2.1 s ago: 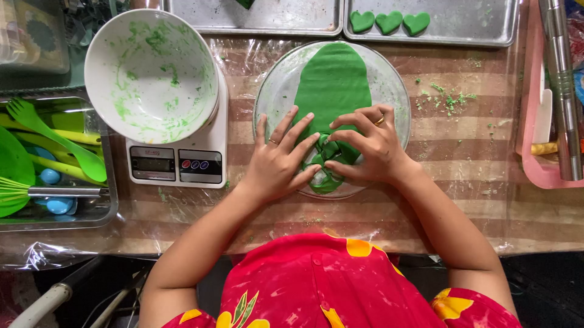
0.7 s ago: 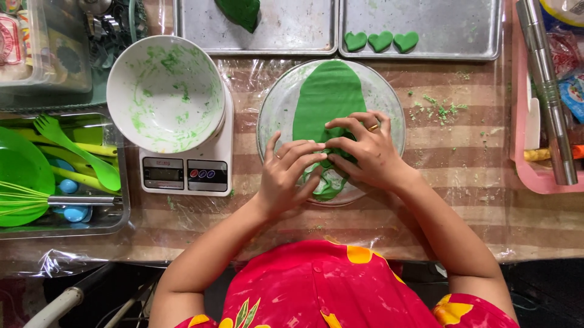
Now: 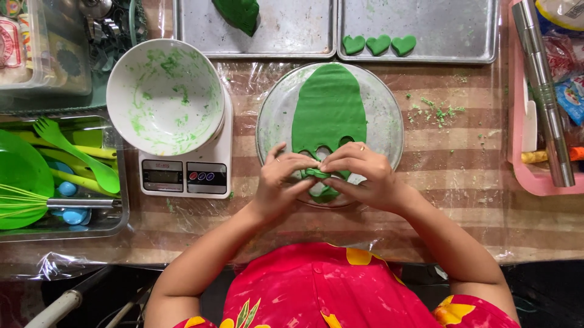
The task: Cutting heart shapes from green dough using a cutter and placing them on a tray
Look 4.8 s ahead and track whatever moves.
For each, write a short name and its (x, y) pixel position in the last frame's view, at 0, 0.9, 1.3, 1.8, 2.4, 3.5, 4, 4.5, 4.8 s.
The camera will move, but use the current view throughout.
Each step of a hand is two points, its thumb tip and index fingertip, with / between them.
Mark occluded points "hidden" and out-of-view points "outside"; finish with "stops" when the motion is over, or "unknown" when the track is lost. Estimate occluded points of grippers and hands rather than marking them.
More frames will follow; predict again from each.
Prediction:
green dough heart: (318, 173) (315, 174) (314, 172) (311, 167) (309, 169) (309, 165) (306, 163) (310, 171) (311, 172)
left hand: (318, 177)/(317, 165) (316, 179)/(316, 163) (313, 176)/(313, 160) (314, 178)/(310, 149) (314, 178)/(308, 162) (312, 173)/(310, 154) (308, 168)/(303, 153) (313, 173)/(305, 157) (314, 175)/(301, 146)
right hand: (323, 181)/(321, 172) (320, 183)/(322, 169) (327, 176)/(330, 173) (329, 175)/(330, 161) (332, 184)/(323, 160) (319, 195)/(314, 155) (314, 199)/(309, 156) stops

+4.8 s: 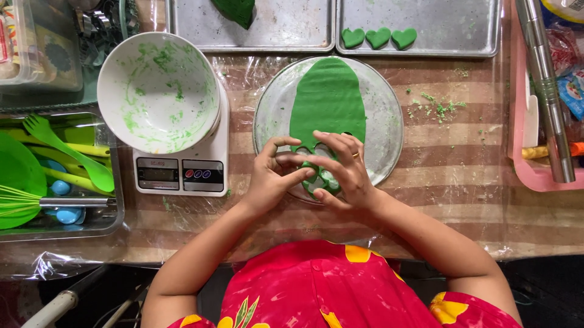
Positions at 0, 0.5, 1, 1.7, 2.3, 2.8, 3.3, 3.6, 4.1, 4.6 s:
left hand: (313, 173)/(300, 143) (324, 188)/(310, 149) (316, 182)/(304, 146) (312, 170)/(309, 157) (313, 170)/(313, 154) (314, 171)/(316, 155) (315, 176)/(315, 156) (309, 169)/(307, 149) (305, 168)/(297, 136) (306, 168)/(300, 141)
right hand: (313, 194)/(307, 157) (310, 199)/(306, 163) (315, 192)/(311, 162) (306, 183)/(314, 156) (314, 170)/(319, 166) (315, 170)/(320, 165) (324, 168)/(323, 159) (324, 168)/(326, 159) (312, 171)/(321, 156) (325, 170)/(325, 158)

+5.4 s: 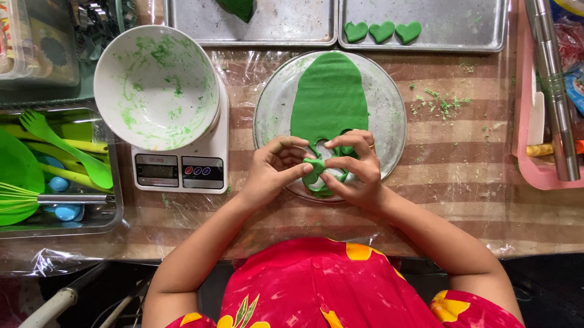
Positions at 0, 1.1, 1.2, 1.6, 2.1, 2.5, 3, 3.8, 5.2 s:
green dough heart: (314, 168) (314, 167) (314, 168) (314, 168) (310, 161) (303, 154) (303, 152) (307, 155) (314, 163)
left hand: (310, 168)/(306, 142) (310, 168)/(306, 142) (310, 168)/(306, 142) (310, 168)/(306, 141) (303, 159)/(297, 136) (299, 155)/(290, 133) (298, 155)/(288, 133) (309, 163)/(296, 146) (314, 166)/(306, 155)
right hand: (322, 171)/(323, 166) (334, 167)/(325, 162) (328, 170)/(325, 163) (331, 167)/(328, 165) (324, 170)/(324, 161) (322, 175)/(316, 156) (322, 179)/(315, 154) (324, 173)/(318, 150) (316, 165)/(318, 158)

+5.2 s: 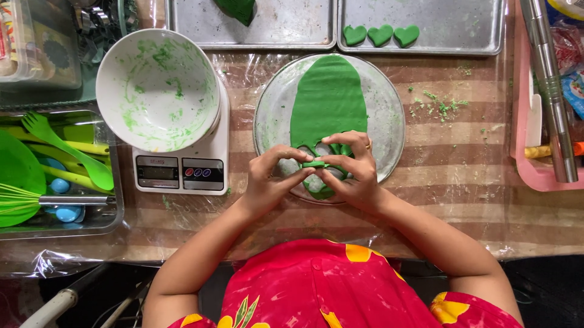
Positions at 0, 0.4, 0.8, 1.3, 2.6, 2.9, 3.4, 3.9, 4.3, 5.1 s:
left hand: (314, 168)/(305, 157) (313, 169)/(305, 156) (316, 171)/(316, 161) (317, 172)/(317, 162) (313, 171)/(316, 163) (319, 178)/(320, 167) stops
right hand: (316, 167)/(318, 159) (311, 169)/(316, 165) (320, 171)/(324, 162) (320, 172)/(324, 164) (322, 172)/(325, 164) (323, 173)/(327, 164) (325, 172)/(321, 163) (328, 171)/(321, 162) (327, 173)/(320, 163) (322, 177)/(320, 158)

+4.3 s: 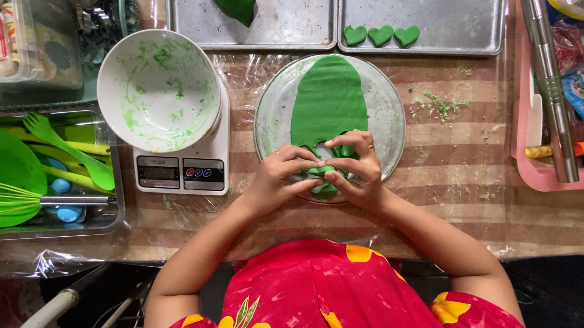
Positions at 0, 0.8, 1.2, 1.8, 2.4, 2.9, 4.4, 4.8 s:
green dough heart: (321, 170) (320, 168) (320, 169) (322, 173) (420, 69) (431, 35) stops
left hand: (319, 179)/(320, 168) (318, 175)/(317, 170) (311, 166)/(315, 169) (319, 180)/(318, 173) (316, 176)/(315, 172) stops
right hand: (328, 173)/(321, 164) (323, 177)/(321, 158) (332, 165)/(326, 163) (323, 175)/(323, 167) (432, 60)/(434, 60) (444, 29)/(442, 24) (421, 39)/(427, 24) (421, 38)/(428, 28)

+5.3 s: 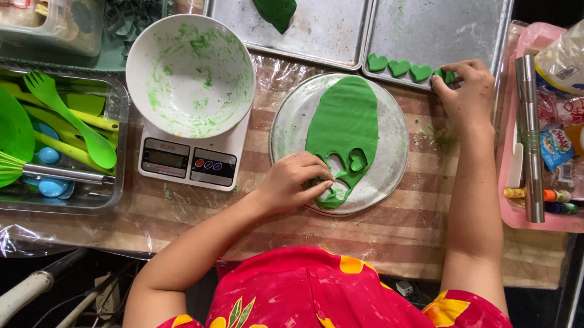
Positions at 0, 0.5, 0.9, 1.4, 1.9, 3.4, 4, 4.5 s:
heart-shaped metal cutter: (358, 160) (358, 160) (358, 160) (358, 160) (360, 160) (390, 170) (369, 174) (363, 172)
left hand: (331, 182)/(329, 180) (331, 182)/(330, 182) (331, 183)/(330, 181) (331, 181)/(329, 179) (314, 155)/(317, 148) (347, 202)/(357, 172) (347, 202)/(350, 159) (347, 202)/(351, 168)
right hand: (435, 76)/(442, 70) (434, 76)/(441, 69) (434, 77)/(440, 69) (431, 79)/(452, 60) (358, 176)/(362, 140) (376, 180)/(384, 156) (363, 187)/(370, 163) (362, 187)/(369, 161)

